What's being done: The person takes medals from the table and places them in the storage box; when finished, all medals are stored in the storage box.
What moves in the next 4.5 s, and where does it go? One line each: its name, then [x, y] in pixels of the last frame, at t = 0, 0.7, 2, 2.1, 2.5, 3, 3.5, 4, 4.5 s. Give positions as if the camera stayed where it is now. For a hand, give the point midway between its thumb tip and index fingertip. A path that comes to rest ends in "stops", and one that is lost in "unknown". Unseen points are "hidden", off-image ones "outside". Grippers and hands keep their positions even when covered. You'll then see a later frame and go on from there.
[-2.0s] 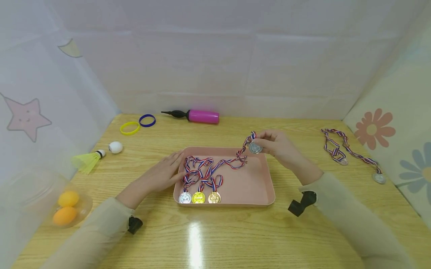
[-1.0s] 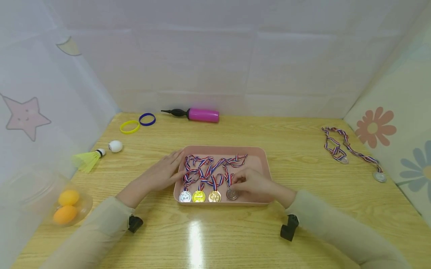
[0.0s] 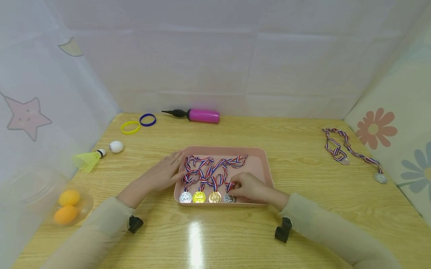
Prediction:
silver medal with striped ribbon: [344, 161] [344, 161] [344, 161] [343, 160] [343, 160] [343, 159] [338, 151] hidden hidden
right hand: [225, 193] [249, 166] [339, 158] [337, 157] [336, 164] [336, 156] [330, 148] unknown

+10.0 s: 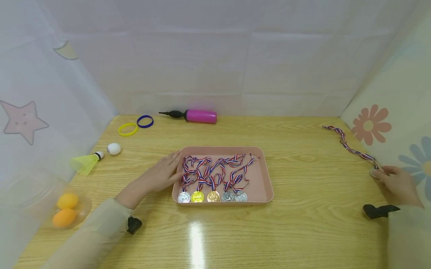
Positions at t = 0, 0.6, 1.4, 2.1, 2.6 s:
silver medal with striped ribbon: [376, 173] [377, 171] [364, 156] [337, 136] hidden
right hand: [373, 170] [368, 169] [362, 150] [332, 129] unknown

